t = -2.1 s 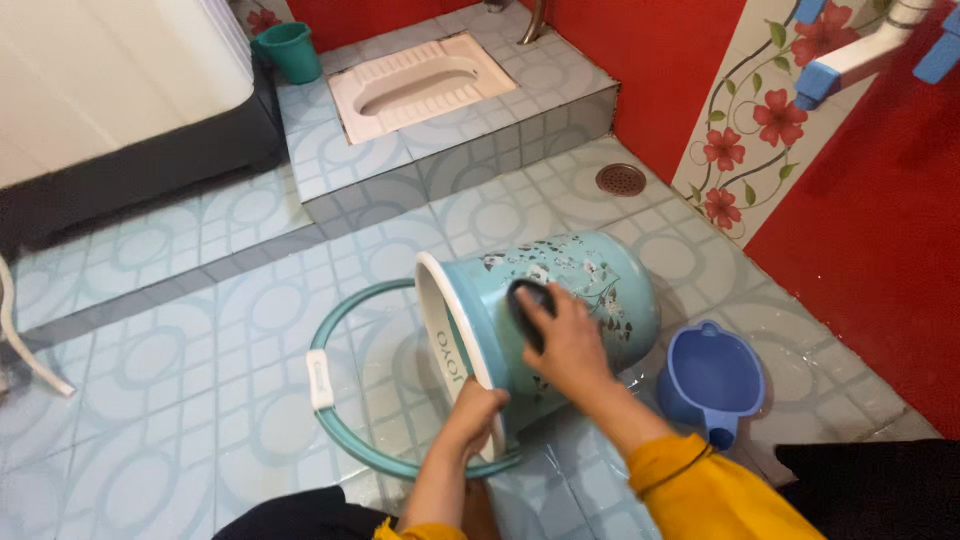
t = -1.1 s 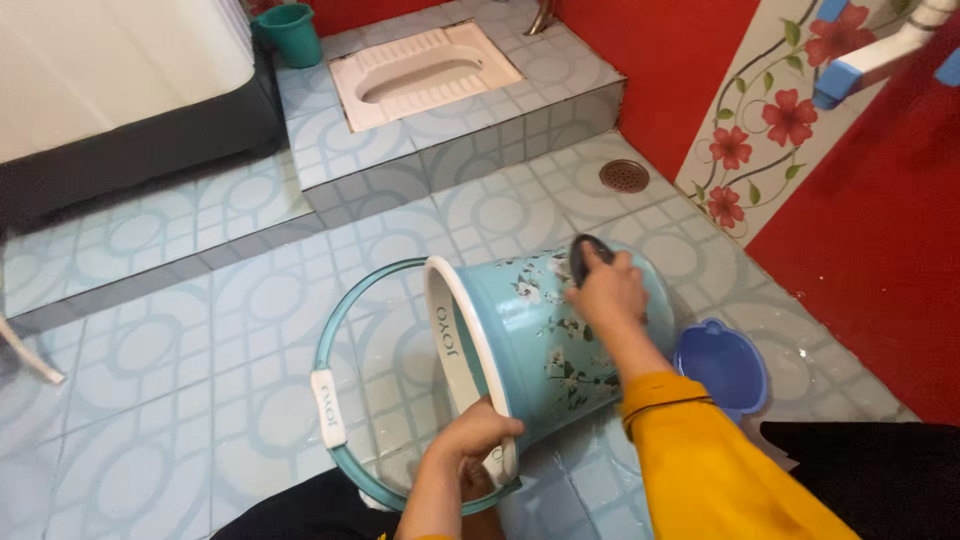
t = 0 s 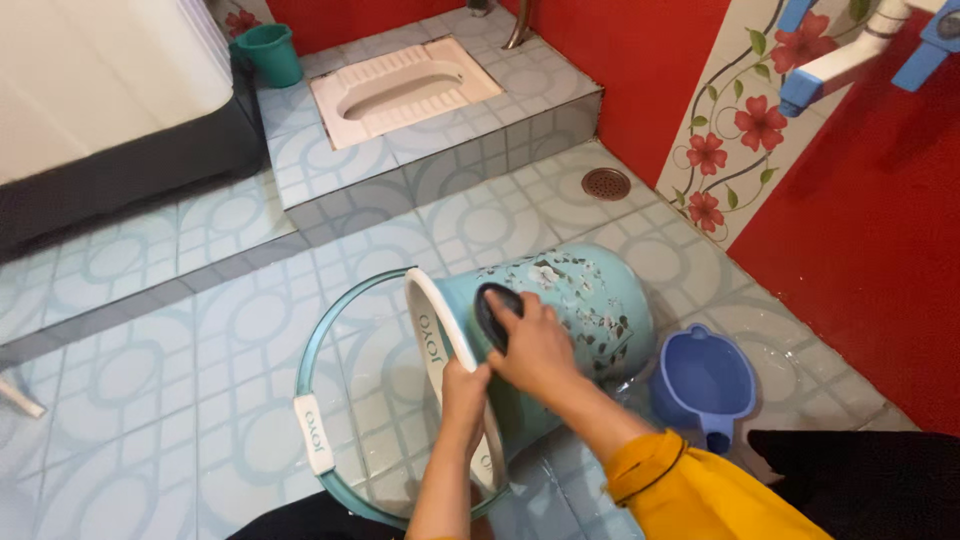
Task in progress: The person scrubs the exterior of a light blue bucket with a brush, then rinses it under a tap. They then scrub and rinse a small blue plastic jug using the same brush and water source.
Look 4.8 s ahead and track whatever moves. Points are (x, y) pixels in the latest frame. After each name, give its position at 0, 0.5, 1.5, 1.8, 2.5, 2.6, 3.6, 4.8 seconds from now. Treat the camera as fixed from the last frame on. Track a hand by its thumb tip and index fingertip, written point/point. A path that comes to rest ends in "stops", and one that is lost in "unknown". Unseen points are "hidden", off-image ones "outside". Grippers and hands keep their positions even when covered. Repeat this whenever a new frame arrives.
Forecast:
light blue floral bucket: (528, 342) (536, 343) (541, 340) (529, 348) (523, 362) (495, 332) (527, 332) (530, 340)
black scrub brush: (498, 315) (565, 269) (618, 270) (575, 296) (572, 318) (502, 368) (606, 277) (537, 330)
left hand: (487, 367)/(489, 350) (506, 398)/(510, 387) (517, 438)/(510, 425) (472, 347)/(480, 341) (475, 358)/(495, 355) (444, 335)/(457, 326) (504, 439)/(486, 403) (468, 349)/(430, 316)
right hand: (496, 358)/(493, 297) (548, 307)/(566, 267) (602, 304)/(618, 251) (559, 331)/(572, 276) (563, 327)/(572, 296) (506, 377)/(505, 342) (593, 275)/(610, 252) (532, 362)/(533, 310)

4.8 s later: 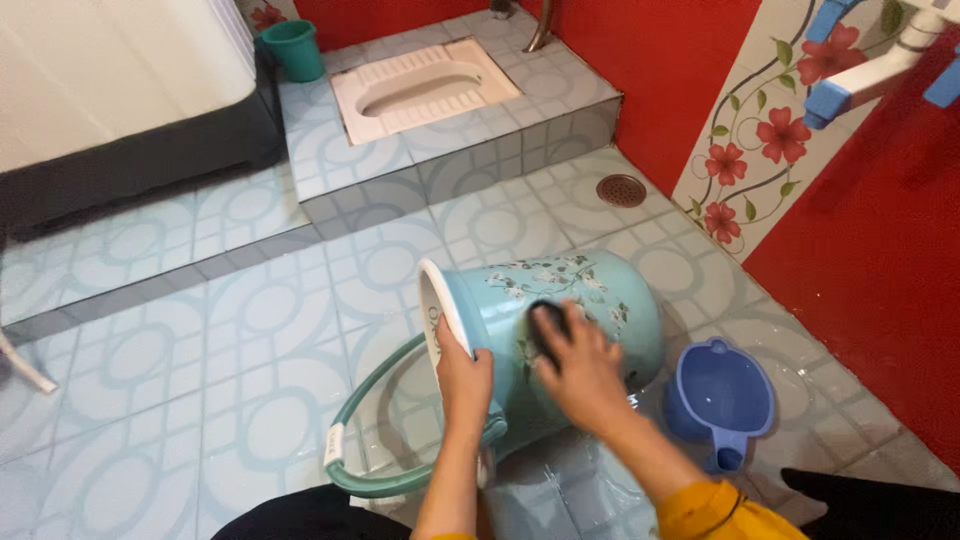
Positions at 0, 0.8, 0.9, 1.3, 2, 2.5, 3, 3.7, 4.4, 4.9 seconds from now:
light blue floral bucket: (540, 342) (558, 338) (569, 343) (565, 348) (573, 347) (554, 345) (567, 344) (562, 349) (560, 342) (514, 359)
black scrub brush: (547, 333) (517, 356) (511, 315) (511, 316) (533, 350) (621, 257) (654, 332) (664, 272) (618, 320) (577, 334)
left hand: (478, 348)/(441, 313) (514, 393)/(519, 385) (523, 425)/(529, 409) (528, 441)/(528, 431) (528, 442)/(534, 433) (519, 440)/(522, 426) (546, 484)/(527, 444) (510, 451)/(498, 431) (532, 437)/(527, 419) (507, 385)/(507, 360)
right hand: (541, 364)/(545, 312) (517, 391)/(514, 335) (511, 343)/(513, 299) (508, 345)/(507, 298) (528, 382)/(529, 328) (596, 270)/(620, 253) (632, 336)/(653, 298) (643, 249)/(660, 243) (590, 336)/(616, 292) (595, 296)/(549, 301)

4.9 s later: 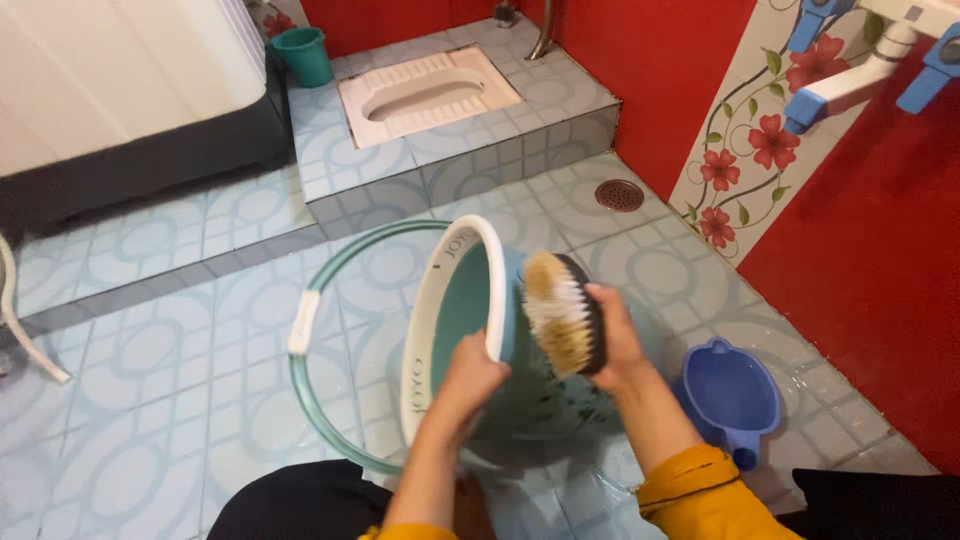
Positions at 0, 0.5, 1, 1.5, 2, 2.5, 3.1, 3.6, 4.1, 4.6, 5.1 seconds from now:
light blue floral bucket: (510, 345) (524, 386) (529, 361) (465, 355) (468, 339) (488, 290) (518, 284) (530, 292) (519, 280) (505, 354) (474, 341)
black scrub brush: (566, 314) (671, 288) (702, 319) (620, 408) (623, 434) (623, 434) (623, 434) (623, 434) (623, 434) (623, 434) (626, 445)
small blue plastic jug: (727, 393) (727, 393) (727, 393) (727, 393) (727, 393) (726, 377) (687, 288) (536, 198) (712, 253) (721, 389) (718, 375)
left hand: (503, 369)/(504, 347) (454, 298)/(481, 281) (490, 265)/(500, 272) (383, 279)/(389, 279) (385, 265)/(393, 266) (416, 296)/(422, 295) (559, 342)/(536, 349) (441, 293)/(432, 272) (431, 288)/(416, 268) (453, 310)/(461, 275) (390, 314)/(396, 271)
right hand: (586, 284)/(544, 289) (708, 281)/(665, 260) (707, 319)/(707, 284) (606, 399)/(611, 380) (768, 400)/(775, 394) (747, 405)/(748, 401) (781, 261)/(763, 228) (553, 133)/(578, 142) (766, 227)/(785, 242) (732, 427)/(756, 443) (605, 467)/(611, 417)

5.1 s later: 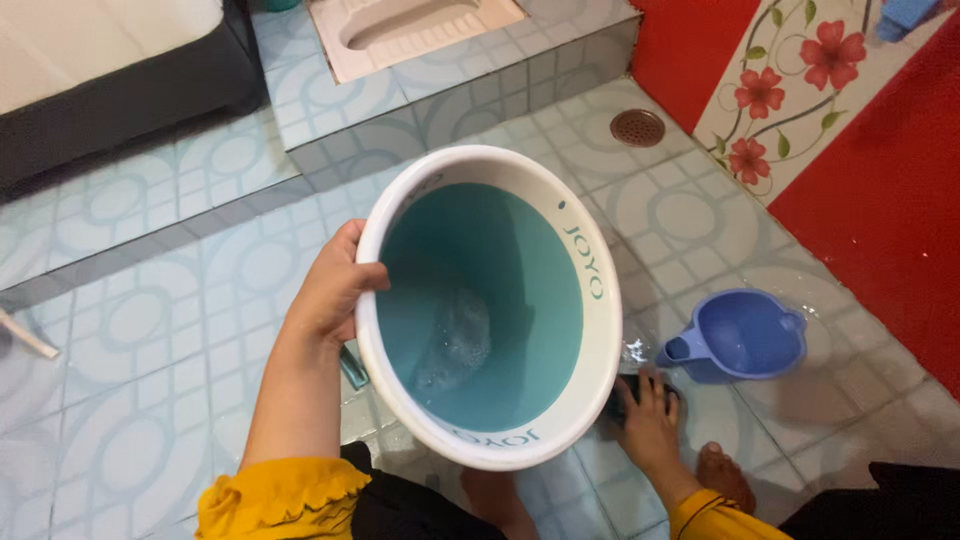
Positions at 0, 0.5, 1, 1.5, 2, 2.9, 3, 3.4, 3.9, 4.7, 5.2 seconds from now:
light blue floral bucket: (483, 307) (472, 295) (497, 301) (487, 295) (529, 256) (547, 233) (551, 231) (475, 246) (437, 157) (664, 187) (694, 194)
black scrub brush: (642, 399) (706, 286) (625, 327) (557, 361) (546, 332) (589, 391) stops
left hand: (387, 281)/(391, 231) (365, 267)/(371, 225) (458, 280)/(465, 246) (418, 263)/(421, 227) (420, 274)/(414, 254) (467, 239)/(447, 223) (478, 225)/(455, 208) (568, 179)/(553, 139) (617, 166)/(619, 147) (577, 219)/(564, 234) (599, 223)/(553, 186)
right hand: (620, 420)/(627, 371) (694, 289)/(693, 278) (487, 304)/(485, 285) (552, 377)/(520, 348) (552, 347)/(533, 303) (613, 340)/(628, 287) (584, 318)/(592, 276) (621, 234)/(625, 255) (590, 257)/(572, 261) (641, 257)/(629, 244) outside

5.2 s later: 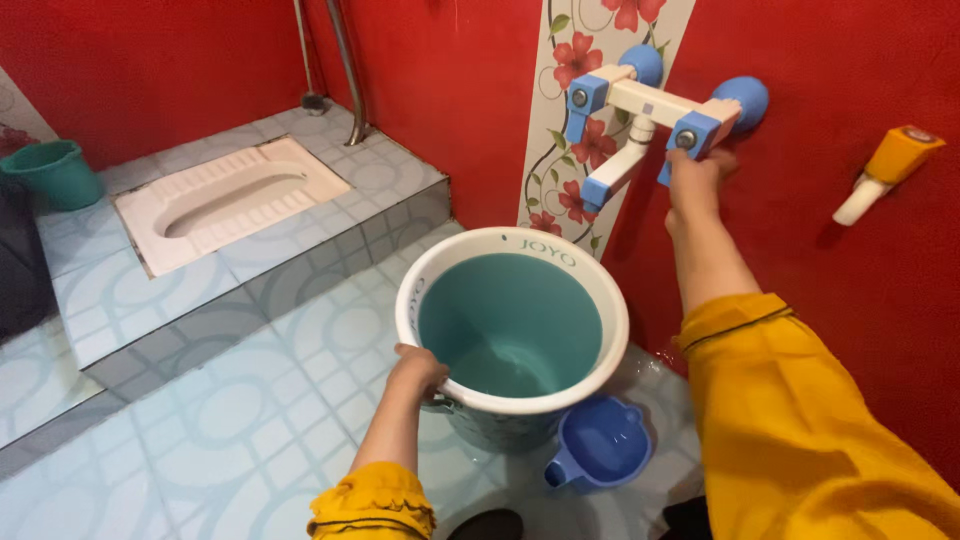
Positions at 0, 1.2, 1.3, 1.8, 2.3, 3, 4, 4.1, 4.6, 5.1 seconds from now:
light blue floral bucket: (510, 333) (588, 325) (588, 325) (588, 325) (591, 359) (592, 357) (593, 363) (590, 358) (573, 353) (568, 363)
blue tap lever handle: (681, 150) (705, 151) stops
left hand: (438, 378)/(388, 350) (533, 277)/(545, 280) (532, 269)/(549, 270) (523, 261)/(515, 249) (478, 358)/(454, 332) (481, 362)/(461, 352) (482, 305)/(474, 296) (479, 310)/(471, 297) (472, 349)/(462, 357) (452, 339)/(436, 317)
right hand: (670, 155)/(700, 144) (595, 253)/(584, 238) (594, 246)/(582, 229) (555, 241)/(546, 240) (546, 260)/(531, 260) (552, 255)/(531, 253) (575, 226)/(557, 221) (573, 217)/(561, 207) (566, 221)/(548, 221) (573, 227)/(560, 218)

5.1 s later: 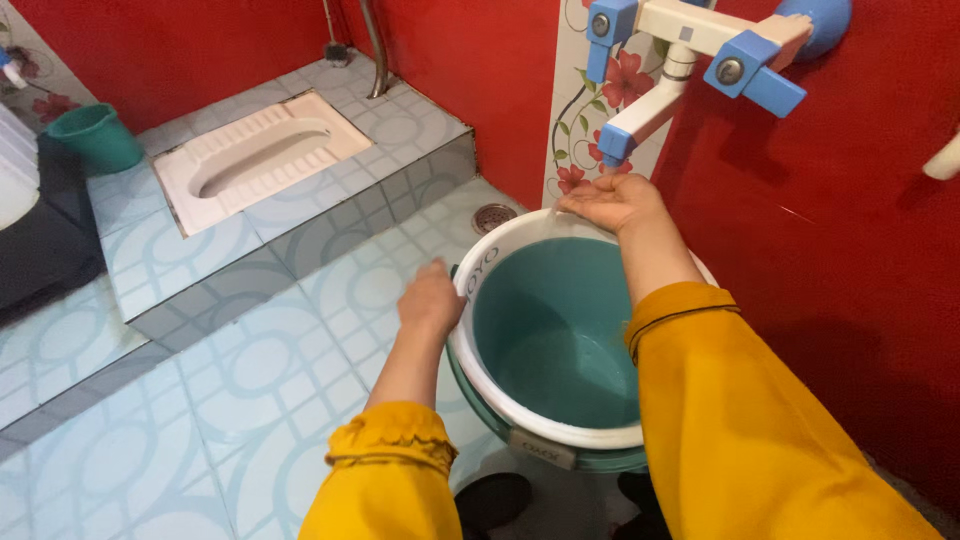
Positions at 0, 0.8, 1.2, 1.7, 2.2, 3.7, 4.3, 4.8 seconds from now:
light blue floral bucket: (582, 333) (572, 332) (569, 337) (577, 337) (584, 320) (589, 340) (568, 370) (566, 354)
left hand: (460, 302)/(445, 279) (459, 302)/(446, 324) (453, 317)/(445, 318) (469, 293)/(460, 294) (461, 289)/(457, 285) (465, 331)/(457, 331) (448, 358)/(442, 354) (441, 346)/(424, 370)
right hand: (599, 181)/(585, 171) (606, 178)/(602, 151) (611, 181)/(608, 166) (616, 176)/(603, 179) (610, 184)/(591, 174) (504, 410)/(488, 367) (630, 499)/(573, 470) (660, 468)/(609, 442)

